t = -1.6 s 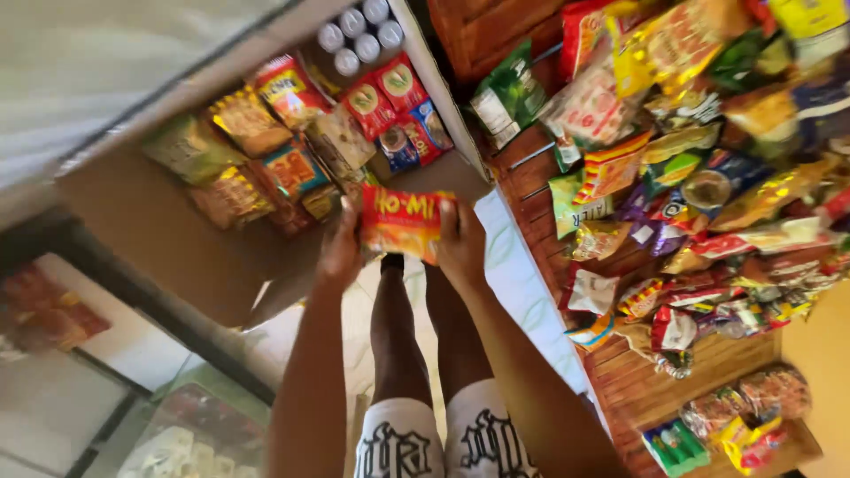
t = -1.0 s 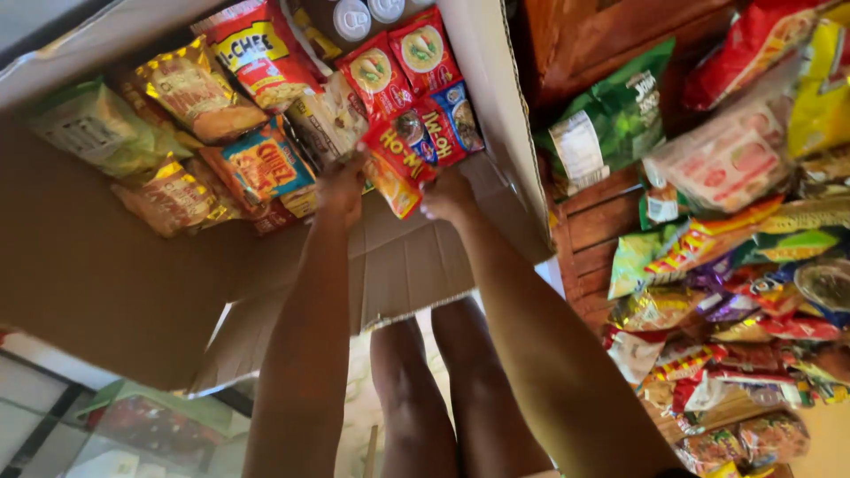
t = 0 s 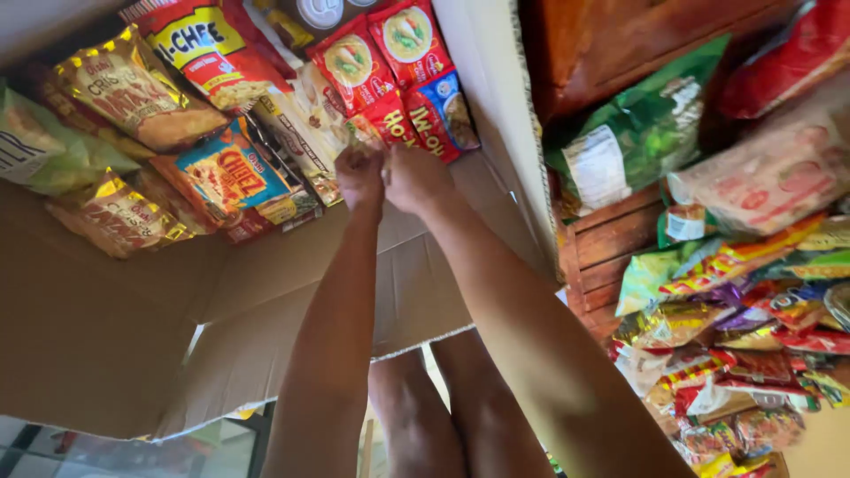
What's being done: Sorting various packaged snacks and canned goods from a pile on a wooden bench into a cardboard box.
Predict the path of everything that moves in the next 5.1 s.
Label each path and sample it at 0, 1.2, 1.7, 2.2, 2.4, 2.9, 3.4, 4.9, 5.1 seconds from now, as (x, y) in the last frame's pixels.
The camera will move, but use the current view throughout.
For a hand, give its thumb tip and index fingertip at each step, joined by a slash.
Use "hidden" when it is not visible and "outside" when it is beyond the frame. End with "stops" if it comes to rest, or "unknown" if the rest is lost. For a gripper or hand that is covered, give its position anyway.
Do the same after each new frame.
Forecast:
red and orange Ho-Mi noodle packet: (386, 133) (595, 237) stops
red and blue Ho-Mi noodle packet: hidden hidden hidden hidden hidden (812, 313) (844, 331) outside outside
left hand: (379, 151)/(352, 147) (382, 270)/(393, 277) (513, 301)/(510, 294) (675, 324)/(667, 317) (757, 341)/(745, 329) (837, 326)/(824, 305) (822, 331)/(811, 311) outside outside
right hand: (388, 173)/(397, 165) (517, 410)/(512, 415) (556, 424)/(542, 422) (669, 360)/(665, 356) (750, 348)/(744, 343) (790, 308)/(780, 307) (827, 337)/(828, 337) outside outside

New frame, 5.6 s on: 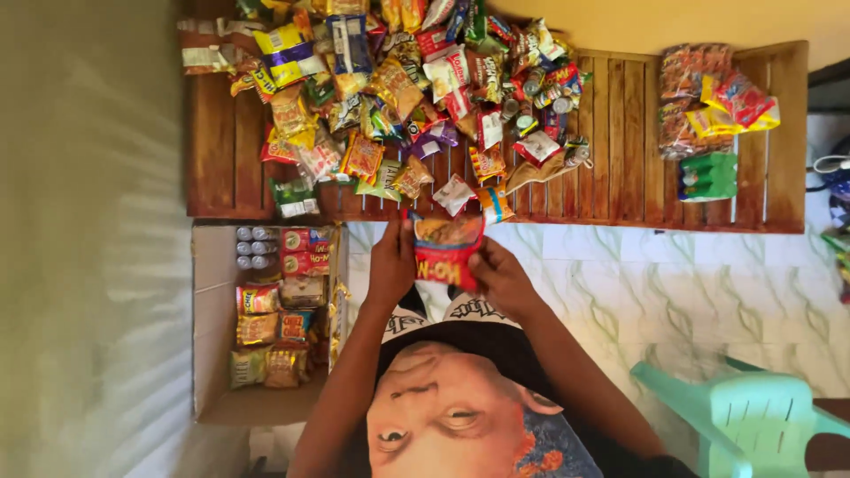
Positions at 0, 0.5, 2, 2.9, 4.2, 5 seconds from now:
red and blue Ho-Mi noodle packet: (446, 250) (437, 253) (400, 255) (404, 261) (408, 267) (377, 252)
left hand: (408, 225)/(402, 215) (390, 219)/(404, 229) (370, 224)/(380, 223) (372, 238)/(381, 234) (364, 247)/(384, 243) (329, 229)/(352, 231)
right hand: (469, 257)/(463, 254) (485, 231)/(472, 244) (443, 281)/(447, 260) (442, 273)/(440, 283) (425, 228)/(422, 235) (415, 286)/(408, 274)

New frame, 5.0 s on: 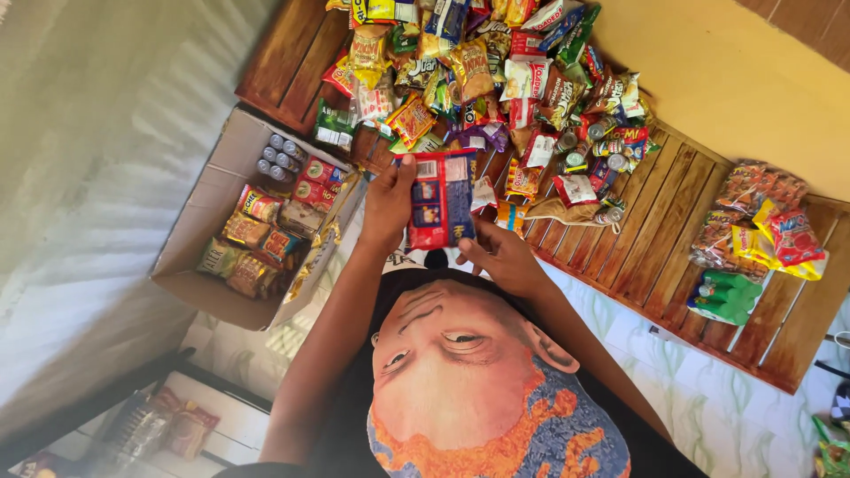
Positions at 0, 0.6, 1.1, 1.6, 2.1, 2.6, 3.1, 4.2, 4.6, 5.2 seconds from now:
red and blue Ho-Mi noodle packet: (441, 199) (444, 194) (441, 185) (447, 185) (441, 205) (463, 236) (451, 206) (420, 189) (434, 197) (437, 200)
left hand: (409, 159)/(426, 172) (433, 186)/(427, 167) (426, 179)/(415, 160) (425, 170)/(430, 162) (410, 176)/(424, 181) (464, 208)/(469, 208) (411, 177)/(440, 178) (368, 162)/(404, 153) (380, 166)/(418, 156) (384, 168)/(432, 148)
right hand: (464, 243)/(457, 233) (474, 226)/(478, 210) (456, 233)/(455, 256) (454, 248)/(452, 266) (482, 241)/(476, 259) (492, 203)/(487, 204) (474, 228)/(468, 213) (454, 270)/(449, 260) (479, 225)/(469, 239) (501, 216)/(484, 222)

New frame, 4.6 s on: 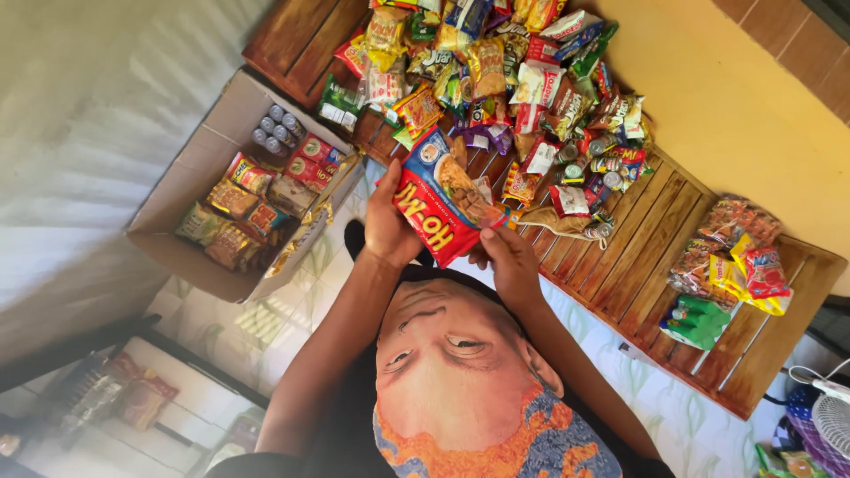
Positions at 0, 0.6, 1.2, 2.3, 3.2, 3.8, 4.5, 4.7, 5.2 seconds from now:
red and blue Ho-Mi noodle packet: (445, 199) (441, 204) (416, 215) (335, 268) (139, 204) outside (211, 58) (266, 101) (301, 130)
left hand: (395, 162)/(434, 156) (402, 164)/(451, 149) (403, 174)/(438, 171) (397, 192)/(414, 202) (303, 216)/(325, 211) (263, 210)/(285, 221) (295, 177)/(303, 185) (324, 179)/(324, 187) (345, 174)/(340, 184)
right hand: (486, 232)/(474, 245) (510, 225)/(492, 229) (468, 253)/(459, 275) (477, 238)/(449, 247) (386, 245)/(380, 252) (309, 197)/(316, 204) (306, 150)/(309, 148) (327, 163)/(330, 163) (342, 171)/(348, 152)

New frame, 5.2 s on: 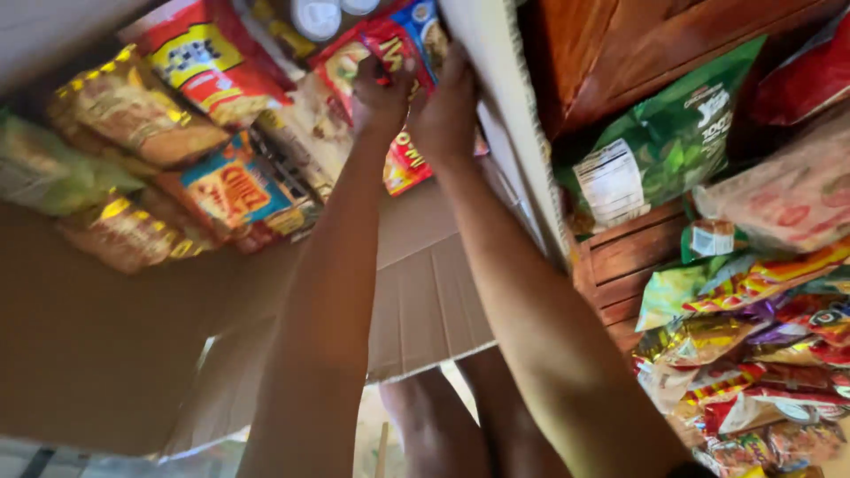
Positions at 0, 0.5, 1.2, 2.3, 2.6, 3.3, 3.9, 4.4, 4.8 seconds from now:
left hand: (410, 60)/(387, 71) (383, 88)/(374, 80) (203, 375)/(212, 359) (732, 331)/(730, 317) outside outside outside outside/(841, 383) outside
right hand: (415, 76)/(460, 32) (396, 112)/(403, 92) (524, 371)/(524, 350) (691, 431)/(677, 415) outside outside outside outside outside

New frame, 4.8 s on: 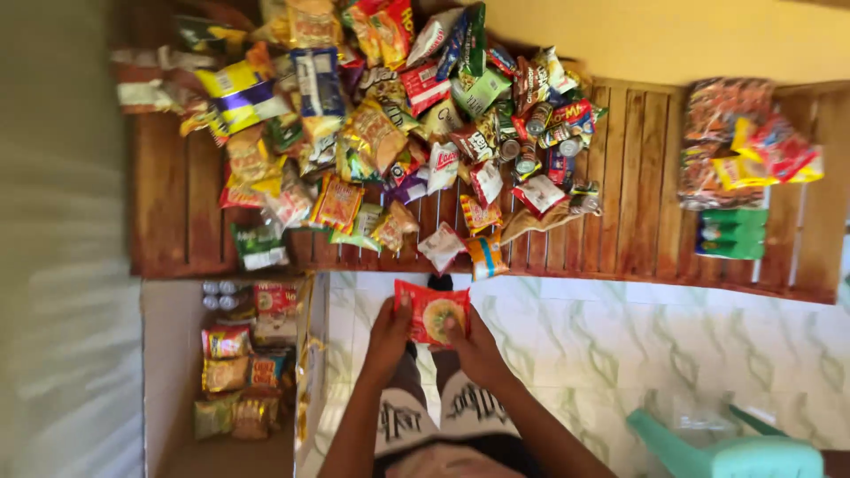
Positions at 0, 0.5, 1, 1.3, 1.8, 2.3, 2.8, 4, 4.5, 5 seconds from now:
red Lucky Me chicken noodle packet: (433, 315) (445, 365) (436, 379) (437, 382) (422, 403) (420, 388) (425, 395) (438, 415) (472, 428) (478, 399)
left hand: (406, 304)/(415, 306) (408, 350)/(411, 346) (382, 356)/(405, 348) (380, 345)/(395, 349) (320, 424)/(386, 395) (365, 364)/(393, 360) (375, 415)/(405, 402) (421, 467)/(432, 411) (446, 468)/(452, 413) (396, 407)/(412, 374)
right hand: (448, 322)/(444, 307) (489, 371)/(492, 356) (504, 387)/(482, 380) (493, 406)/(491, 410) (485, 419)/(472, 418) (485, 429)/(471, 440) (472, 414)/(473, 414) (492, 389)/(484, 376) (466, 395)/(476, 377) (523, 367)/(505, 369)

